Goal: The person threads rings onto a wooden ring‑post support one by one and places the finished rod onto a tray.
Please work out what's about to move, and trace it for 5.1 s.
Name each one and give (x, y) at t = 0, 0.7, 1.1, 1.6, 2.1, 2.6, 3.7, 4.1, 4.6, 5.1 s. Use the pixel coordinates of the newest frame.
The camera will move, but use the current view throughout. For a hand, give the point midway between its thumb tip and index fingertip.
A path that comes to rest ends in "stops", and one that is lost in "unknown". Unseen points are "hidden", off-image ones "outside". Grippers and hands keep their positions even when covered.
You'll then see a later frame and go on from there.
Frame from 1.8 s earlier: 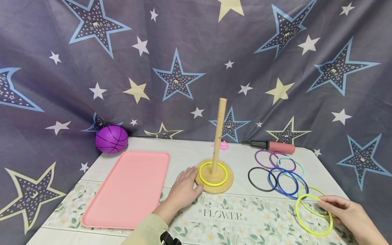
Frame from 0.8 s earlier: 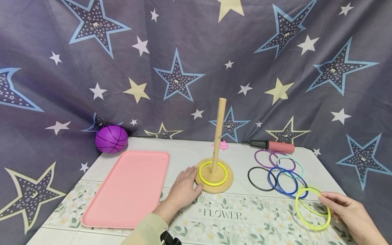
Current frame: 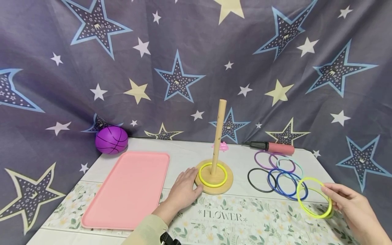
yellow plastic ring: (314, 198) (304, 178) (294, 161) (285, 147) (272, 134) (260, 123) (230, 110) (224, 114) (222, 119) (221, 125)
right hand: (314, 184) (307, 166) (298, 152) (289, 137) (277, 125) (265, 114) (236, 103) (231, 107) (229, 112) (228, 117)

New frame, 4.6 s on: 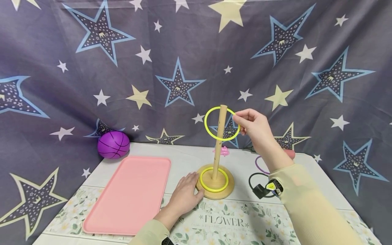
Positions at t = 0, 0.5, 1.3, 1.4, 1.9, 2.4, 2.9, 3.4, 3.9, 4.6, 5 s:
yellow plastic ring: (222, 124) (221, 129) (220, 147) (218, 150) (215, 161) (216, 167) (215, 172) (214, 175) stops
right hand: (229, 117) (228, 122) (225, 140) (224, 143) (220, 153) (221, 160) (220, 164) (220, 167) stops

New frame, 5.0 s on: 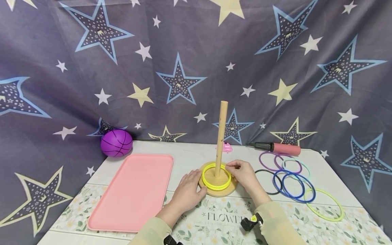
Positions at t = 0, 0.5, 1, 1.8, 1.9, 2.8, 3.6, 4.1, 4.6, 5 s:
right hand: (222, 167) (229, 163) (241, 162) (272, 165) (276, 165) (302, 172) (306, 177) (305, 179) (305, 179) (306, 175)

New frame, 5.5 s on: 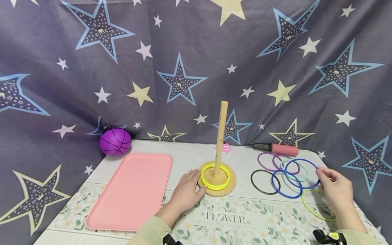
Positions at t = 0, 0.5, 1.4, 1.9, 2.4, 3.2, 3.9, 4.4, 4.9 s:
blue plastic ring: (303, 174) (302, 168) (297, 159) (293, 148) (282, 133) (257, 119) (238, 111) (230, 113) (226, 119)
right hand: (312, 169) (311, 164) (306, 154) (302, 142) (291, 128) (266, 112) (248, 104) (240, 106) (235, 112)

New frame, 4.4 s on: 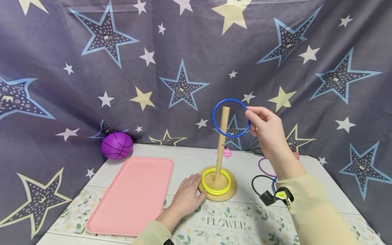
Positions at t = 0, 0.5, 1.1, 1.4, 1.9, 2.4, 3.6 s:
blue plastic ring: (232, 118) (228, 124) (227, 133) (227, 137) (224, 145) (222, 155) (218, 175)
right hand: (241, 111) (236, 117) (235, 127) (235, 131) (231, 138) (229, 148) (225, 167)

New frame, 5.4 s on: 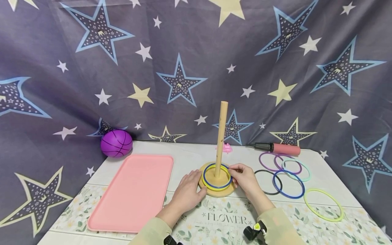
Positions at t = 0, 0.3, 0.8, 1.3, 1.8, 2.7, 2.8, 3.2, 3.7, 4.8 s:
right hand: (224, 169) (224, 168) (227, 167) (239, 165) (258, 166) (293, 174) (296, 175) (309, 177) (325, 181) (328, 190)

